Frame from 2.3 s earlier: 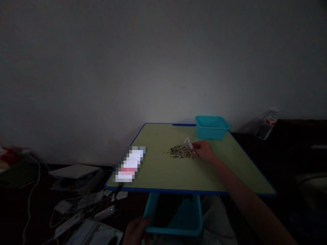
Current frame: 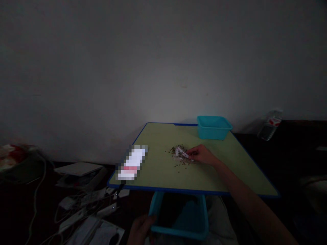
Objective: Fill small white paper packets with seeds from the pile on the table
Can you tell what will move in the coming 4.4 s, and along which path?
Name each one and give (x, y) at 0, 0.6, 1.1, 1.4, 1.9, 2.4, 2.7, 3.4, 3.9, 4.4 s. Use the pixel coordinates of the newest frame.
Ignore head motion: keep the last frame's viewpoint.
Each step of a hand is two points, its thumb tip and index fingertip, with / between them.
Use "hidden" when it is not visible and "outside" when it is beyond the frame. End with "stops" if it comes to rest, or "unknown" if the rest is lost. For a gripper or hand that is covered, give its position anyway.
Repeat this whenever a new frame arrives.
small translucent white packet: (182, 154) (182, 157) (182, 158) (182, 160) (182, 160) (181, 160) (181, 160) (181, 162) (182, 160) (195, 158)
right hand: (190, 158)/(186, 155) (190, 161)/(185, 157) (190, 162)/(185, 158) (190, 163)/(185, 159) (190, 163)/(185, 158) (189, 163)/(185, 159) (189, 163)/(185, 159) (189, 165)/(184, 161) (190, 163)/(186, 159) (204, 159)/(200, 158)

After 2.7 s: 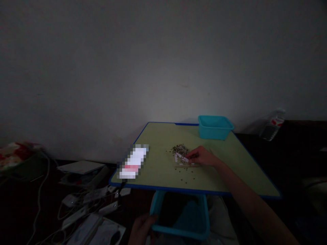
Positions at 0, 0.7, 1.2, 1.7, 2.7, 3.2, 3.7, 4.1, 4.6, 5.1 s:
small translucent white packet: (182, 160) (182, 162) (183, 160) (196, 158) (193, 159) (190, 160) (186, 154) (184, 157) (180, 165) (190, 161)
right hand: (190, 163)/(186, 159) (190, 165)/(185, 160) (192, 163)/(187, 158) (205, 159)/(201, 158) (202, 159)/(198, 159) (199, 160)/(195, 160) (194, 157)/(190, 155) (192, 159)/(188, 157) (189, 167)/(186, 166) (199, 167)/(195, 164)

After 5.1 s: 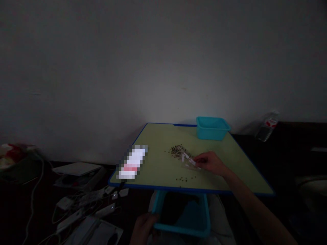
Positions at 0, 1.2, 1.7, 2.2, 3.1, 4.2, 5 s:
small translucent white packet: (189, 161) (180, 178) (183, 171) (204, 152) (191, 150) (184, 153) (184, 157)
right hand: (197, 166)/(193, 164) (189, 183)/(185, 178) (192, 177)/(188, 171) (209, 157)/(206, 152) (196, 155)/(192, 150) (193, 157)/(188, 154) (192, 160)/(187, 157)

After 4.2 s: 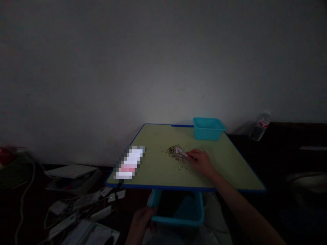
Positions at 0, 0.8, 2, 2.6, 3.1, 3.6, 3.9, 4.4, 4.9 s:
small translucent white packet: (181, 153) (180, 156) (180, 157) (179, 158) (179, 160) (179, 161) stops
right hand: (189, 157)/(185, 154) (189, 159)/(184, 157) (188, 160)/(184, 158) (187, 161)/(183, 159) (186, 163)/(182, 160) (186, 164)/(182, 161) (186, 164)/(182, 163) stops

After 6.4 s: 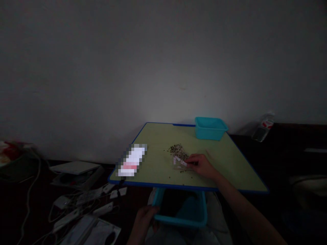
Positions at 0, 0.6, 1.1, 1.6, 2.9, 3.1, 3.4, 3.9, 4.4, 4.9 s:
small translucent white packet: (180, 163) (180, 163) (179, 165) (176, 166) (182, 176) (179, 171) (175, 176) (183, 164) (182, 153) (180, 149)
right hand: (187, 166)/(184, 164) (187, 166)/(184, 164) (186, 168)/(183, 166) (184, 169)/(180, 167) (191, 180)/(187, 177) (187, 176)/(183, 174) (184, 180)/(179, 178) (191, 168)/(186, 165) (190, 156)/(187, 155) (187, 151)/(185, 150)

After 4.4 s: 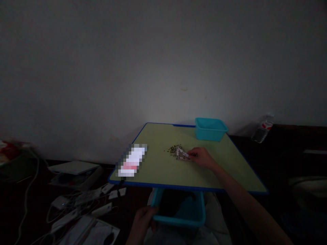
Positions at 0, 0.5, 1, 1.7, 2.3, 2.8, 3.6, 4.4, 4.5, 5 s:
small translucent white packet: (182, 154) (180, 150) (179, 138) (177, 145) (176, 146) (176, 147) (176, 148) (175, 149) (175, 151) (174, 153)
right hand: (190, 157)/(187, 156) (188, 152)/(185, 150) (185, 140)/(183, 139) (184, 145)/(181, 144) (183, 147)/(180, 145) (183, 149)/(180, 148) (182, 152)/(179, 149) (182, 152)/(179, 150) (182, 153)/(179, 151) (182, 155)/(179, 153)

